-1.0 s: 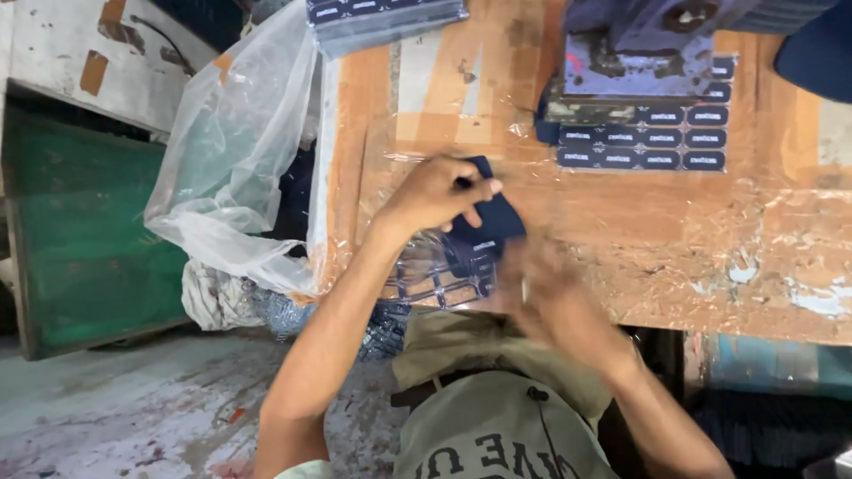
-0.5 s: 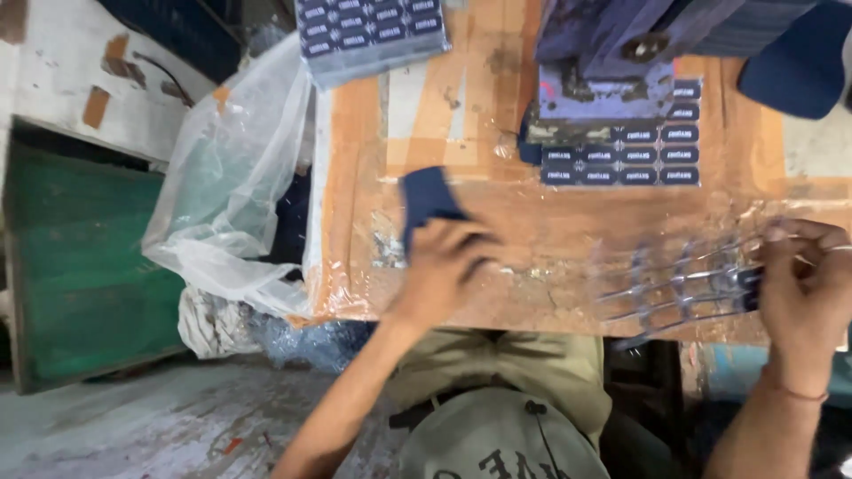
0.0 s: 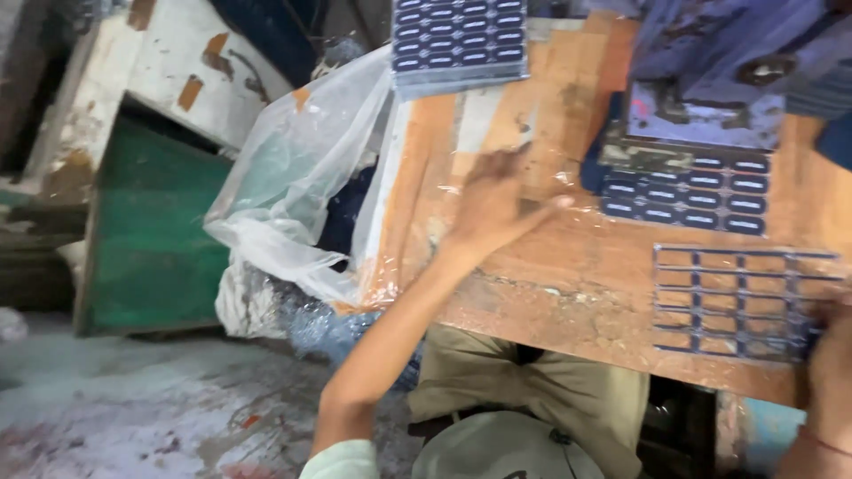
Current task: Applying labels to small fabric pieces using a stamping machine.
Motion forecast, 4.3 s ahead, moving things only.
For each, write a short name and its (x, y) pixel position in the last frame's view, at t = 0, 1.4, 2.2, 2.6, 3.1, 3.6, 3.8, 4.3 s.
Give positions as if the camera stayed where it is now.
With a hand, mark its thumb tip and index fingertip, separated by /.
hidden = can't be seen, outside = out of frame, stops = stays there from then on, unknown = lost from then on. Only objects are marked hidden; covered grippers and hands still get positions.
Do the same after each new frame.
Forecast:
mostly used label sheet: (743, 303) (791, 324) (791, 324) (786, 323) (682, 269) (567, 162) (571, 153) (566, 154)
full navy label sheet: (686, 189) (424, 227) stops
navy fabric piece: (837, 141) (621, 204) (607, 184) stops
left hand: (569, 204)/(530, 144) (545, 239)/(530, 181) (594, 243)/(586, 191) (598, 243)/(589, 191) (596, 246)/(588, 194) (595, 253)/(587, 197) (592, 250)/(576, 202) (587, 244)/(577, 192)
right hand: (821, 303)/(806, 293) (601, 288)/(629, 237) (613, 234)/(624, 208) (692, 307)/(755, 270) (714, 318)/(723, 289) (634, 208)/(638, 193) (623, 204)/(630, 191) (621, 200)/(629, 189)

